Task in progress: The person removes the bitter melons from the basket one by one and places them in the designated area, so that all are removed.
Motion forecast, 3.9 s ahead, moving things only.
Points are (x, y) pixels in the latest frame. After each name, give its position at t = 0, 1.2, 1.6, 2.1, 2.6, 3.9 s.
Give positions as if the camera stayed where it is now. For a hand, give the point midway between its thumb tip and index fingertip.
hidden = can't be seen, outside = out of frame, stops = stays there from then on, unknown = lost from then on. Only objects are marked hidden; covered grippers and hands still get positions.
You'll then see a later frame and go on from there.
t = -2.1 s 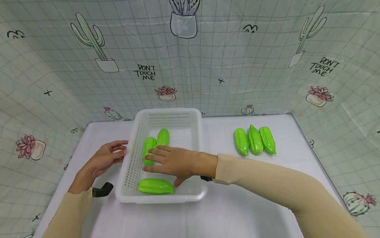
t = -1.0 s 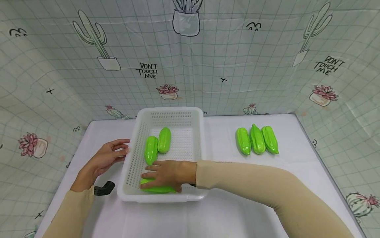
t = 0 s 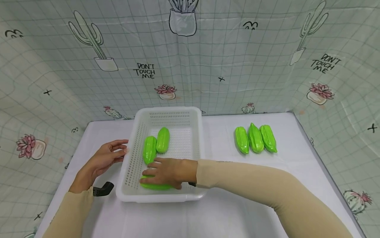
green bitter melon: (157, 183) (196, 132) (214, 130) (239, 132) (266, 134) (281, 137)
right hand: (162, 185) (199, 134) (217, 132) (241, 133) (266, 136) (281, 139)

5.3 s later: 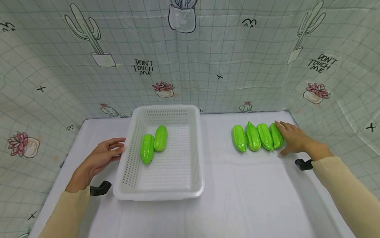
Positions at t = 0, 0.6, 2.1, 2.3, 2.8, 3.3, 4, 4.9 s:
right hand: (276, 139) (275, 130) (203, 125) (195, 126) (178, 131) (165, 136) (160, 138) (160, 141)

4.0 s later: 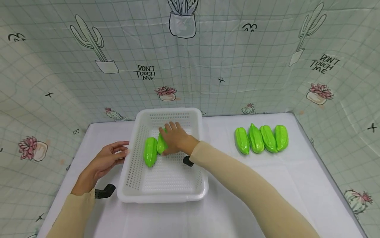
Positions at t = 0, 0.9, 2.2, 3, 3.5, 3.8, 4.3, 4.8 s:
green bitter melon: (163, 141) (163, 141) (188, 125) (221, 131) (233, 147) (237, 157) (242, 167) (245, 172)
right hand: (163, 141) (163, 143) (187, 128) (220, 133) (232, 148) (235, 158) (240, 169) (243, 174)

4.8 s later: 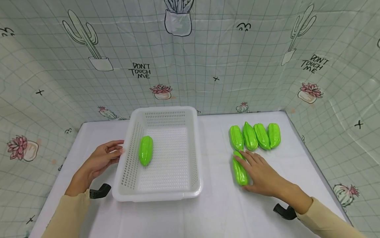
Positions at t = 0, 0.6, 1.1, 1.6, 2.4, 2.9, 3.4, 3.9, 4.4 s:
right hand: (238, 171) (242, 171) (242, 171) (238, 161) (205, 139) (183, 136) (163, 138) (152, 143) (146, 149)

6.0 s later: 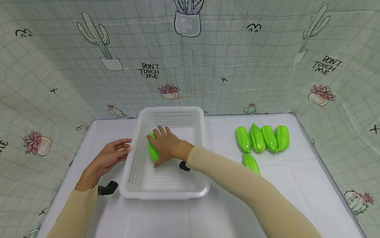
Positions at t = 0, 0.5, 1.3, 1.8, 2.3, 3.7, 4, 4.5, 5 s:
green bitter melon: (154, 147) (168, 141) (204, 136) (228, 142) (253, 154) (267, 170) (266, 169) (266, 169) (271, 169)
right hand: (153, 150) (167, 146) (203, 140) (226, 146) (249, 158) (264, 173) stops

